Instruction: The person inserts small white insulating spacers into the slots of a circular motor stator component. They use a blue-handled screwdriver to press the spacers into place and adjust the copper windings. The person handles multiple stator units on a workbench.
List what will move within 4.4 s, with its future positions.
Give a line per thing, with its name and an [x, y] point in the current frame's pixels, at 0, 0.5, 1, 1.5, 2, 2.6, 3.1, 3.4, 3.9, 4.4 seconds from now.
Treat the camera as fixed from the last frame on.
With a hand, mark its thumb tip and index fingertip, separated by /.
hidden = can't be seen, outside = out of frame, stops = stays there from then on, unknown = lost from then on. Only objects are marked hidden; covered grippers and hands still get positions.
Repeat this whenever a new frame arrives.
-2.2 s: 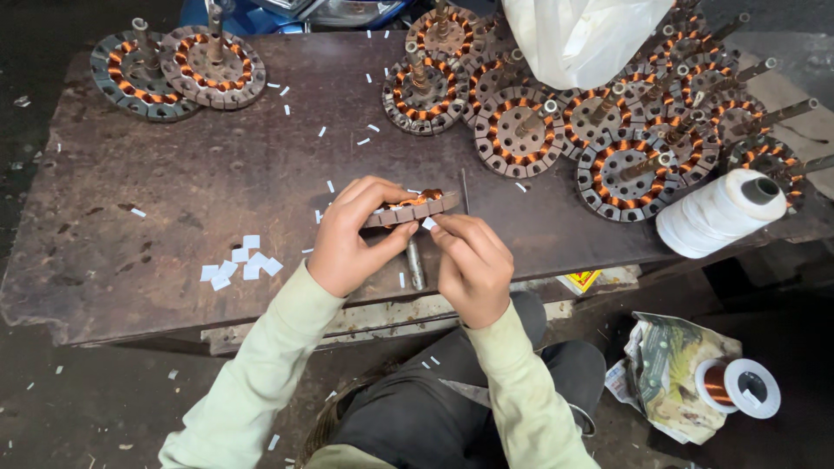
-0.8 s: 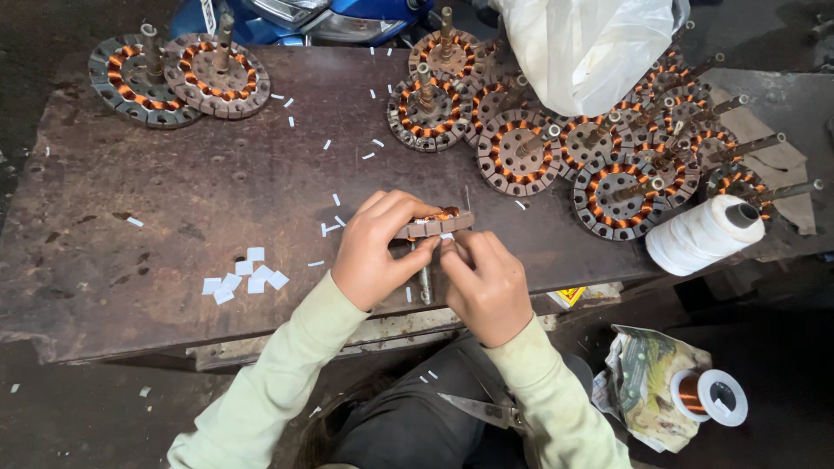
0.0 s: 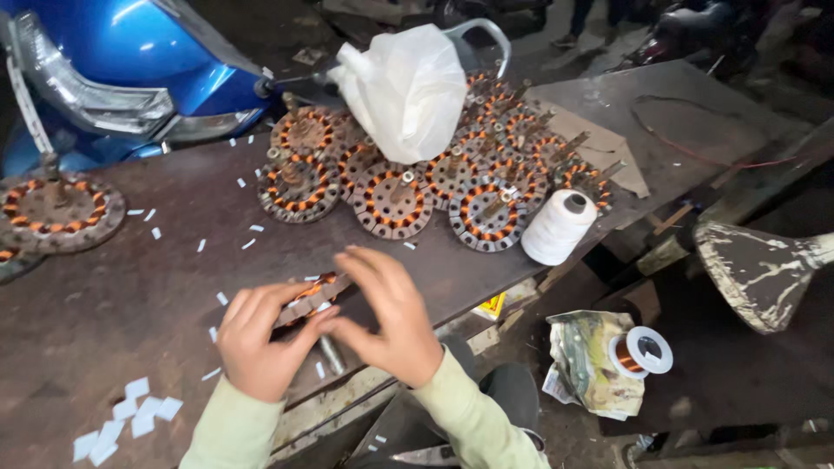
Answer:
copper-wound motor stator with shaft: [308, 302] [298, 312] [294, 309] [285, 312] [286, 312] [289, 305] [287, 306] [284, 307] [285, 306] [305, 316]
left hand: [333, 313]/[305, 287] [314, 316]/[294, 293] [302, 314]/[290, 295] [293, 317]/[282, 296] [295, 317]/[283, 294] [303, 316]/[275, 292] [296, 316]/[276, 297] [297, 317]/[270, 293] [296, 319]/[274, 298] [317, 337]/[297, 311]
right hand: [333, 321]/[342, 270] [313, 325]/[314, 284] [310, 314]/[312, 282] [300, 323]/[303, 285] [298, 325]/[304, 284] [315, 294]/[306, 266] [310, 298]/[305, 268] [312, 295]/[305, 266] [314, 294]/[307, 269] [338, 317]/[329, 282]

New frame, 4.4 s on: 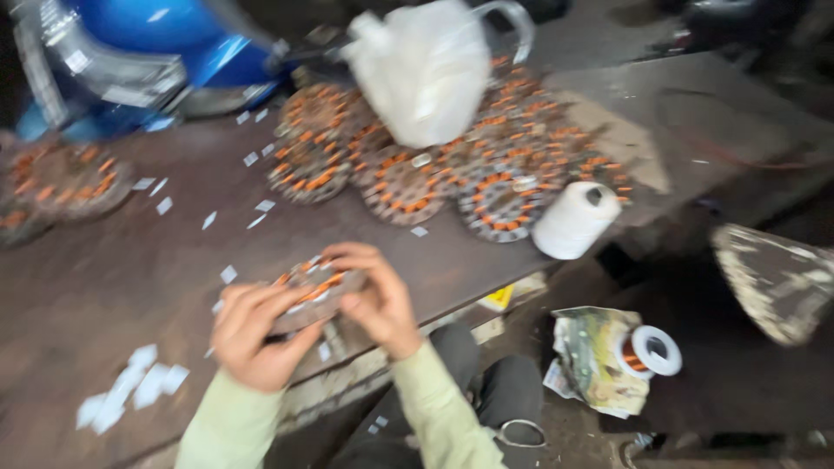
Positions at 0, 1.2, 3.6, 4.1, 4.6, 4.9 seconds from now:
copper-wound motor stator with shaft: [310, 297] [335, 288] [341, 264] [322, 276] [316, 279] [308, 283]
blue-handled screwdriver: [402, 249] [402, 249] hidden [410, 293] [369, 276] [373, 284]
left hand: [321, 319]/[302, 291] [343, 313]/[324, 279] [362, 272]/[350, 242] [341, 295]/[330, 257] [334, 296]/[322, 262] [325, 298]/[310, 271]
right hand: [343, 300]/[335, 265] [367, 289]/[360, 262] unknown

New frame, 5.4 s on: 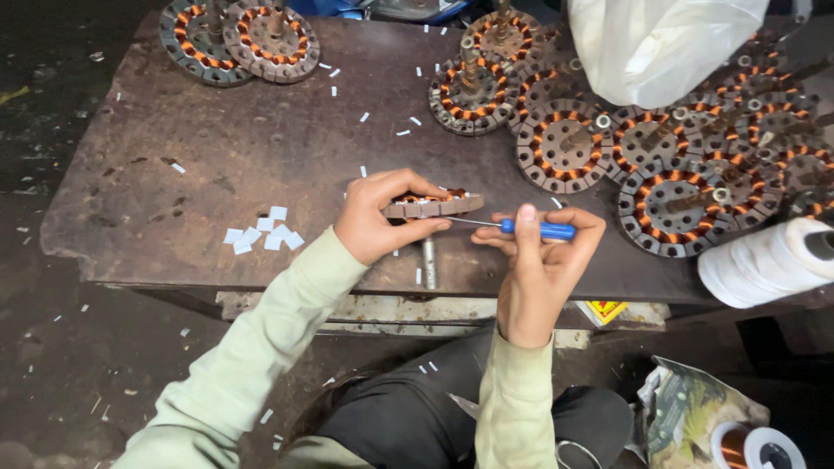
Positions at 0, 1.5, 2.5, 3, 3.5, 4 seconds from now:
copper-wound motor stator with shaft: [431, 206] [444, 207] [477, 199] [474, 197] [469, 200] [467, 201]
blue-handled screwdriver: [511, 227] [539, 223] [490, 209] stops
small white insulating spacer: [293, 240] [293, 240] [323, 236] [337, 234] [489, 221] [489, 218]
left hand: [441, 226]/[435, 197] [452, 227]/[439, 189] [481, 215]/[470, 188] [472, 219]/[466, 182] [475, 221]/[464, 190] [474, 220]/[463, 189]
right hand: [530, 212]/[555, 212] [525, 213]/[534, 215] [329, 232]/[318, 222] [359, 224]/[365, 204] [504, 213]/[520, 208] [495, 221]/[504, 218]

